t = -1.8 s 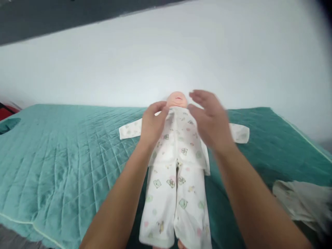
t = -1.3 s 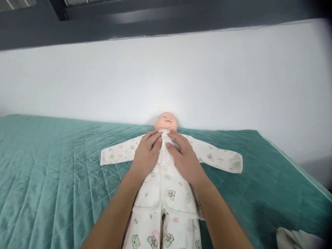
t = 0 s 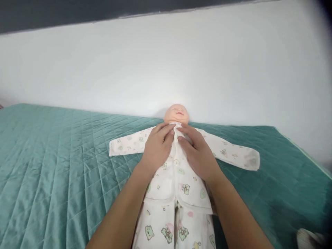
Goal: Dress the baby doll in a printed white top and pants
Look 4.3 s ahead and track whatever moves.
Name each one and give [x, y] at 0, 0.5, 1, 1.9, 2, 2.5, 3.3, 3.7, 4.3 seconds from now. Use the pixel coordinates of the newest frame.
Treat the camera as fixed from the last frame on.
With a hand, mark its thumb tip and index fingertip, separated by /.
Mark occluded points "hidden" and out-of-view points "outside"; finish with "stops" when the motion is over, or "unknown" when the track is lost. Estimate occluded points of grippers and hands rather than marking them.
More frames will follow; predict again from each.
left hand: [172, 130]/[178, 125] [172, 130]/[180, 125] [175, 134]/[181, 135] [176, 142]/[177, 140] [176, 142]/[176, 141] [176, 142]/[173, 144] [174, 141]/[172, 143] [175, 140]/[174, 142] [175, 139]/[177, 140]
right hand: [180, 137]/[177, 130] [180, 137]/[173, 130] [183, 139]/[183, 136] [183, 151]/[178, 143] [183, 151]/[179, 143] [183, 151]/[179, 143] [184, 152]/[177, 143] [184, 152]/[175, 141] [182, 153]/[173, 139]

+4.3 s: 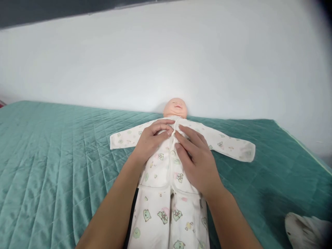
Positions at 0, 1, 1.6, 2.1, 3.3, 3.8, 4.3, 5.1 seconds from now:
printed white baby top: [172, 148] [175, 148] [172, 149] [173, 149] [177, 153] [177, 151] [176, 152] [174, 147]
left hand: [172, 131]/[174, 132] [176, 146]/[176, 151] [170, 156]/[172, 157] [167, 156]/[170, 156] [173, 156]/[175, 156] [167, 152]/[165, 154] [166, 153]/[163, 155] [150, 138]/[146, 134]
right hand: [179, 144]/[171, 131] [182, 153]/[183, 152] [178, 160]/[178, 155] [181, 160]/[177, 154] [213, 147]/[213, 153] [200, 148]/[204, 136] [196, 149]/[201, 137] [204, 149]/[209, 140]

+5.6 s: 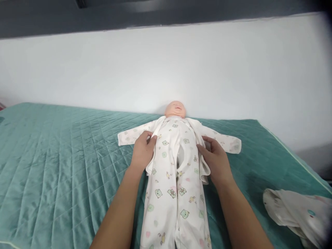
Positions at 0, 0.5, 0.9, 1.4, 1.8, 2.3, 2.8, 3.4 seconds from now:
left hand: [155, 136]/[154, 139] [131, 138]/[136, 134] [147, 136]/[147, 130] [152, 137]/[155, 133] [150, 137]/[151, 140] [151, 134]/[156, 124] [144, 129]/[148, 121] [142, 127]/[146, 122]
right hand: [197, 144]/[200, 137] [219, 148]/[218, 138] [212, 145]/[208, 135] [199, 147]/[195, 143] [199, 147]/[196, 150] [196, 136]/[196, 127] unknown

